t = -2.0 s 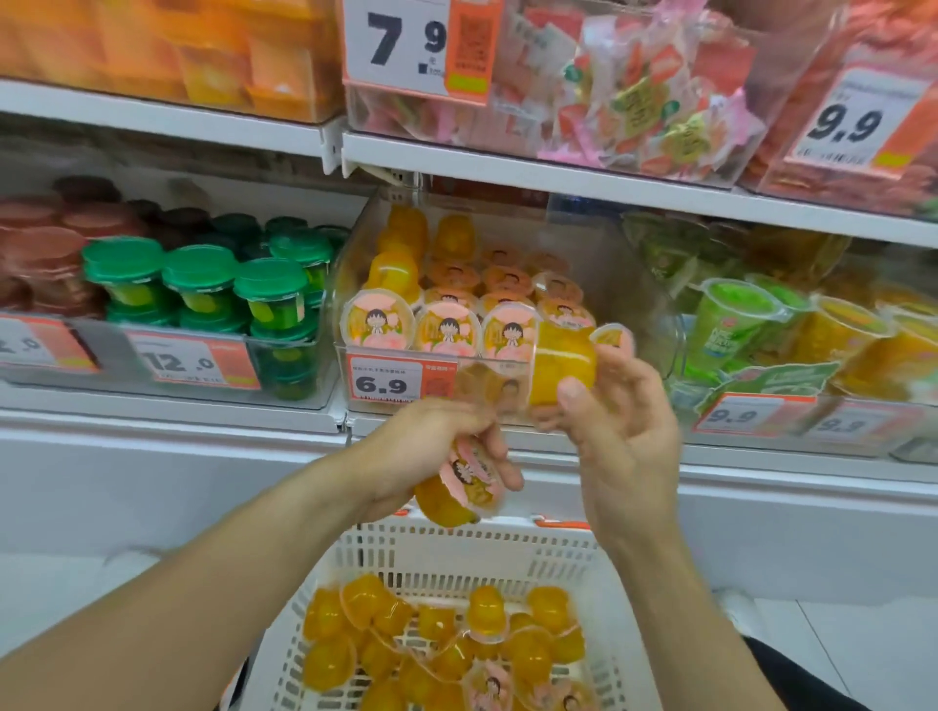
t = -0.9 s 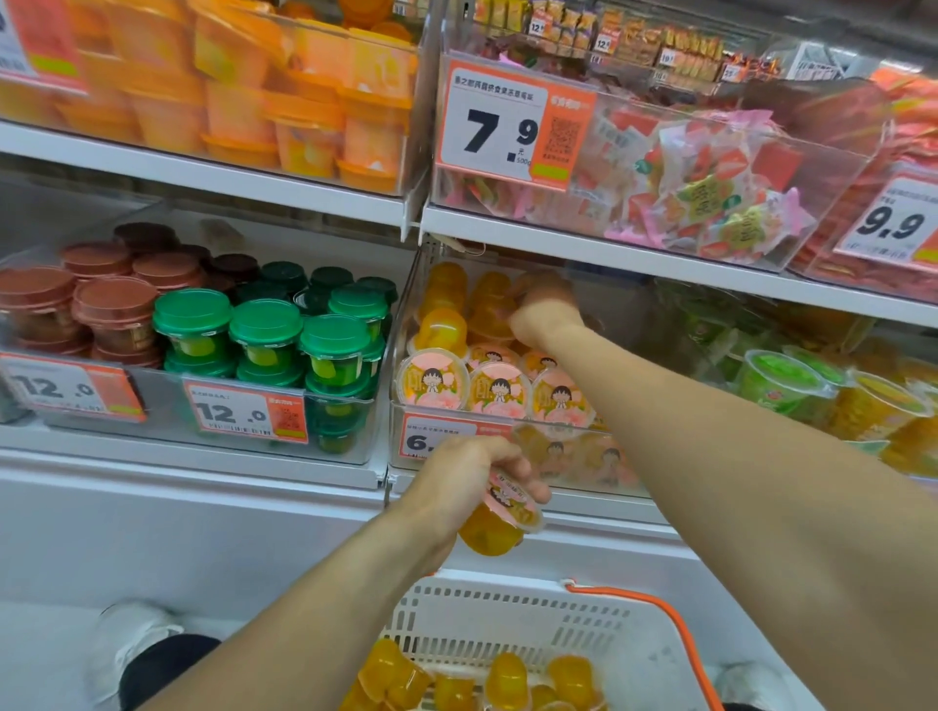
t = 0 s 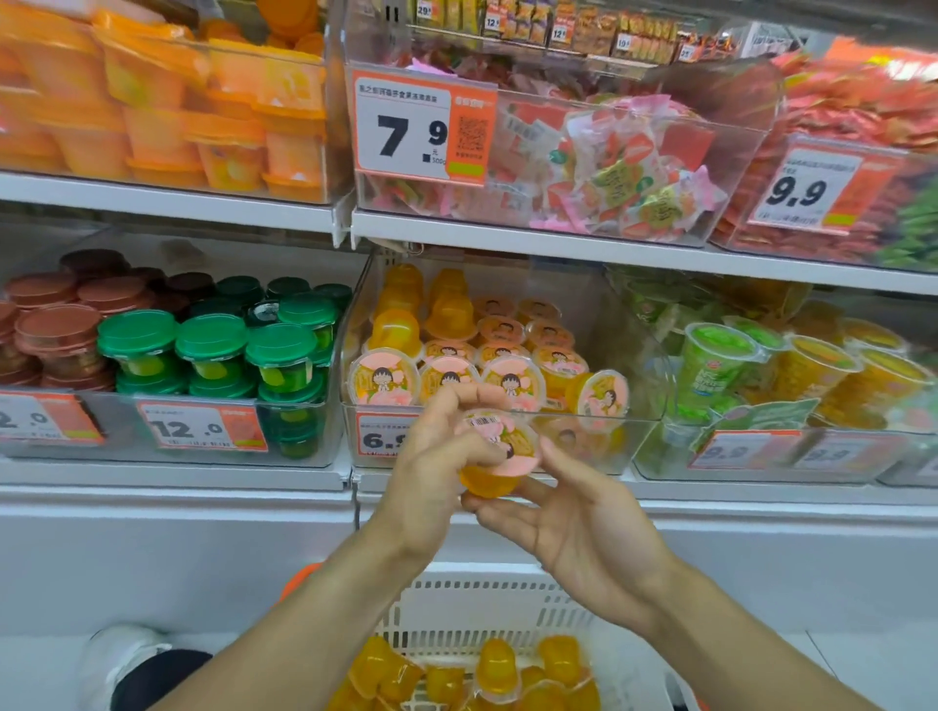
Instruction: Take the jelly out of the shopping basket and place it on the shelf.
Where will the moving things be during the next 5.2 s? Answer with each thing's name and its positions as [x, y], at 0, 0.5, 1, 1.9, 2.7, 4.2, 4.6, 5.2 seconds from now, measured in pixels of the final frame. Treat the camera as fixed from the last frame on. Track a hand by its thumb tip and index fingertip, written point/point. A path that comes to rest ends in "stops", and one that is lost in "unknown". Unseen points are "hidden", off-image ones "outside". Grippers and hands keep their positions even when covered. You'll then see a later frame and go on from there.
orange jelly cup: [495, 452] [510, 454] [474, 315] [452, 335] stops
orange jelly cup: hidden hidden hidden hidden [417, 694] [533, 536] [549, 515] [545, 467]
orange jelly cup: hidden hidden hidden hidden [379, 671] hidden [483, 550] [492, 545]
left hand: [504, 460]/[510, 404] [520, 419]/[531, 451] [488, 425]/[498, 438] [440, 640]/[429, 634] [386, 689]/[366, 654] unknown
right hand: [534, 433]/[490, 431] [526, 453]/[529, 426] [473, 303]/[501, 283] [464, 484]/[461, 487] [394, 692]/[396, 653] [558, 578]/[526, 520] [554, 471]/[523, 509] [580, 492]/[538, 446]

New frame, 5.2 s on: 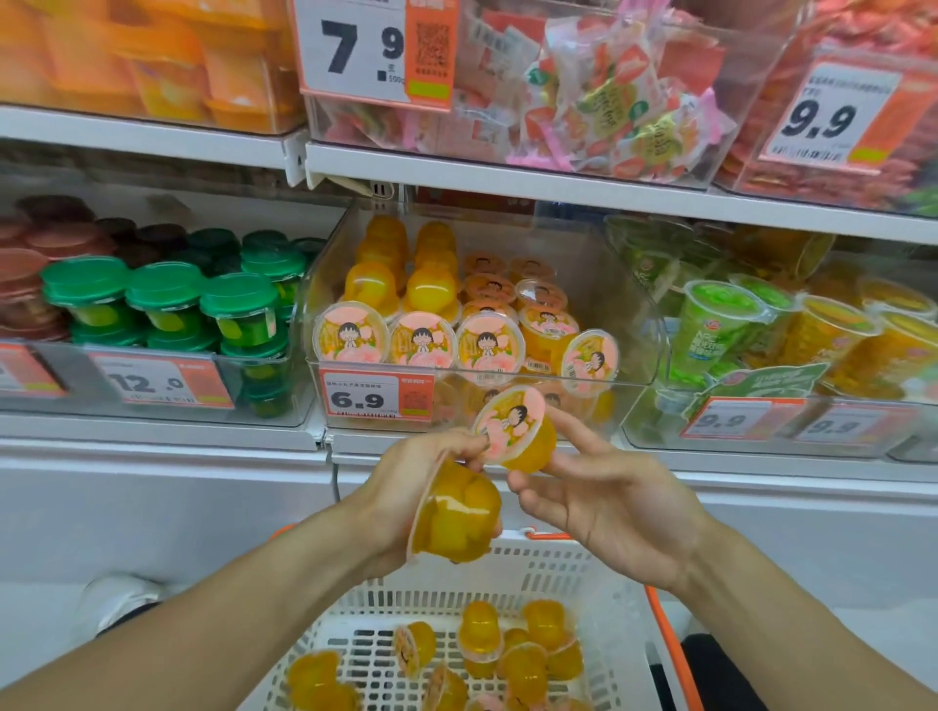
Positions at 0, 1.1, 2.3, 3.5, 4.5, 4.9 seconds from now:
orange jelly cup: [516, 430] [486, 252] [482, 244] stops
orange jelly cup: [456, 510] [445, 438] [467, 368] [493, 273] hidden hidden
orange jelly cup: hidden hidden hidden hidden outside [440, 696]
left hand: [493, 444]/[500, 459] [401, 370]/[461, 388] [426, 327]/[483, 387] [450, 410]/[471, 402] outside/[357, 680] outside/[356, 698]
right hand: [544, 456]/[510, 408] [478, 236]/[499, 248] [478, 383]/[466, 325] [498, 268]/[495, 245] outside [425, 704]/[443, 658]

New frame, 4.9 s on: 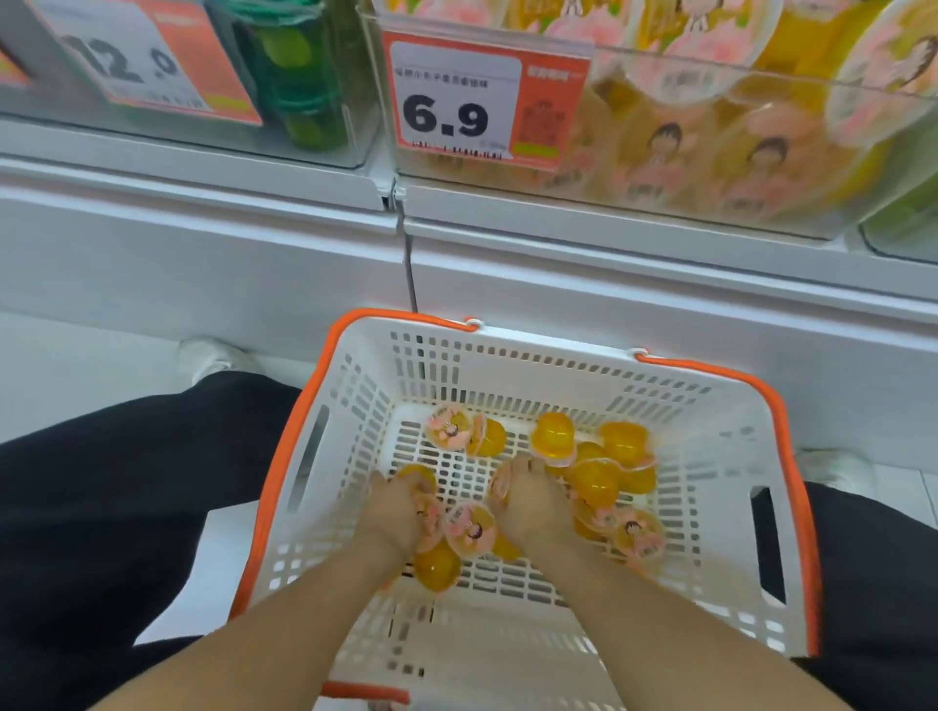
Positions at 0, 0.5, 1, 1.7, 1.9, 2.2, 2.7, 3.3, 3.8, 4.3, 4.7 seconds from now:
orange jelly cup: [507, 487] [530, 394] [714, 169] outside outside stops
orange jelly cup: [421, 516] [450, 450] [547, 325] [614, 153] [608, 95] [730, 14] outside outside outside stops
left hand: [421, 509]/[428, 476] [480, 372]/[498, 432] [674, 133]/[638, 226] [600, 40]/[645, 92] outside/[638, 12] outside outside [725, 65]/[767, 6] [731, 181]/[758, 153] [411, 517]/[407, 457] [425, 489]/[431, 454]
right hand: [493, 491]/[513, 457] [532, 392]/[534, 379] [808, 138]/[677, 157] outside outside outside/[683, 61] outside outside outside [521, 495]/[494, 456] [462, 537]/[465, 480]

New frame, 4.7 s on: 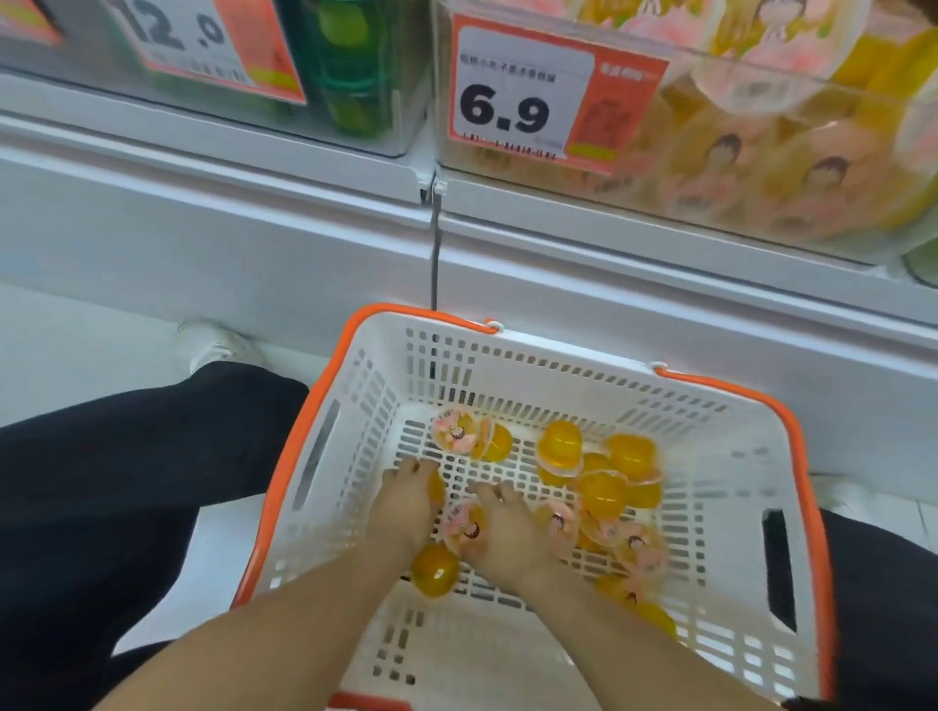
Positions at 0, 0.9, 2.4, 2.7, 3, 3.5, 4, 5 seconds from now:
orange jelly cup: [466, 526] [440, 515] outside outside outside stops
orange jelly cup: [425, 488] [365, 542] [784, 168] [791, 169] [822, 100] [932, 112] outside outside
left hand: [428, 492]/[436, 456] [381, 511]/[378, 517] [823, 16]/[907, 49] [836, 20]/[917, 55] outside outside [806, 97]/[873, 125] [547, 449]/[532, 445]
right hand: [465, 543]/[470, 485] [425, 509]/[443, 490] outside outside outside outside outside [589, 466]/[581, 441]

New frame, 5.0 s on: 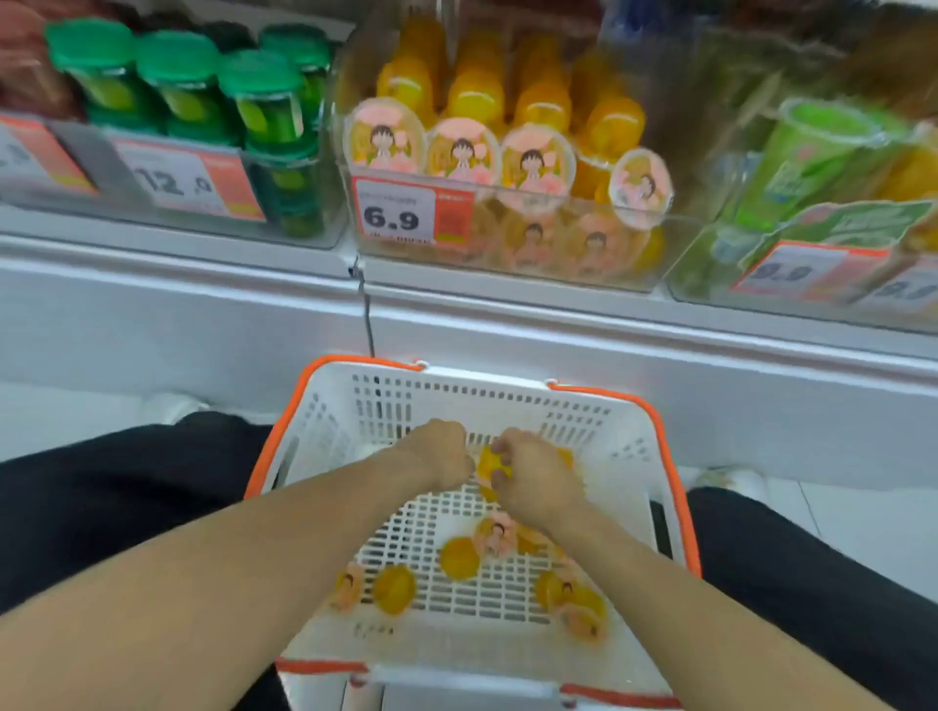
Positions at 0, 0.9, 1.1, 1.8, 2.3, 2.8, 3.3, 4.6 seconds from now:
orange jelly cup: [460, 557] [439, 551] [450, 478] [587, 238] [603, 178] [600, 176] [605, 168] [606, 252]
orange jelly cup: [346, 585] [386, 528] [393, 467] [519, 303] [546, 247] [542, 249] [548, 238] [528, 244]
orange jelly cup: [640, 188] [640, 188] [640, 188] [640, 188] [616, 185] [623, 181] [614, 173] [607, 178]
left hand: [464, 454]/[455, 455] [397, 515]/[405, 522] [405, 450]/[432, 454] [542, 255]/[530, 298] [554, 214]/[554, 255] [551, 209]/[557, 258] [554, 211]/[551, 257] [575, 239]/[554, 242]
right hand: [498, 463]/[491, 446] [441, 565]/[442, 532] [451, 473]/[450, 463] [608, 258]/[588, 239] [632, 181]/[642, 165] [638, 154]/[632, 148] [620, 166]/[615, 143] [628, 266]/[598, 245]

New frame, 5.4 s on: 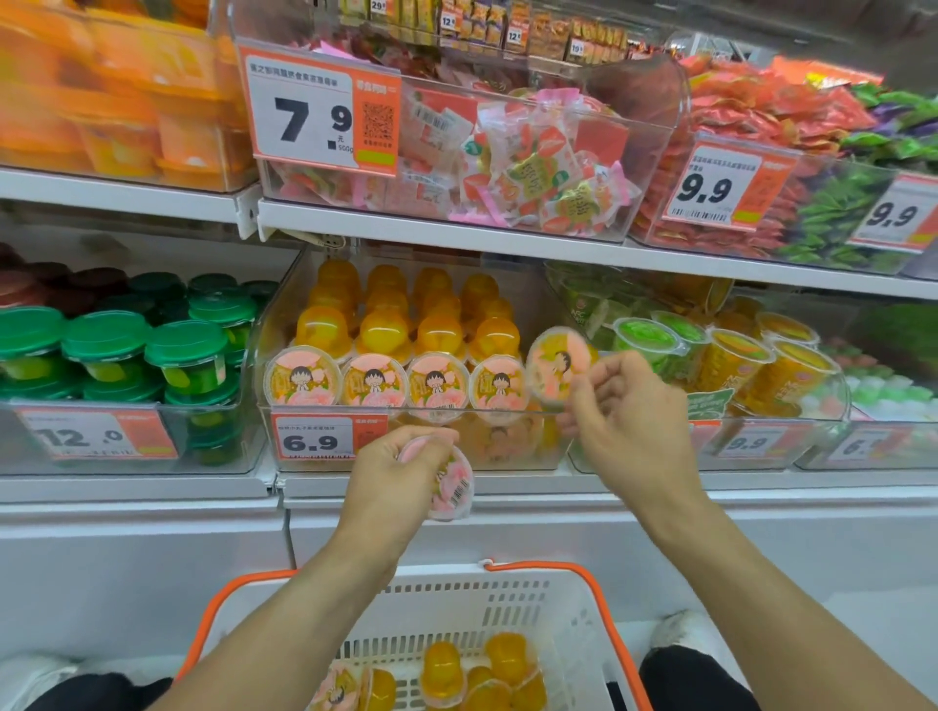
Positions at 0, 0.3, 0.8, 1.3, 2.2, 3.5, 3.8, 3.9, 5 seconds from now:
orange jelly cup: [560, 367] [536, 303] [516, 295] [512, 300] [512, 300] [512, 300] [512, 300] [512, 300] hidden
orange jelly cup: [440, 478] [436, 484] [432, 478] [436, 483] [475, 458] [528, 328] [524, 327] [524, 327] hidden
left hand: [444, 440]/[461, 434] [438, 444]/[459, 437] [426, 435]/[449, 433] [432, 439]/[456, 439] [468, 422]/[490, 425] [447, 427]/[483, 474] [451, 426]/[490, 479] [451, 428]/[489, 481] outside
right hand: [574, 375]/[584, 388] [546, 309]/[555, 304] [521, 303]/[522, 302] [527, 269]/[491, 303] [493, 483]/[478, 421] [552, 263]/[519, 320] [543, 261]/[522, 307] [544, 259]/[521, 308] outside

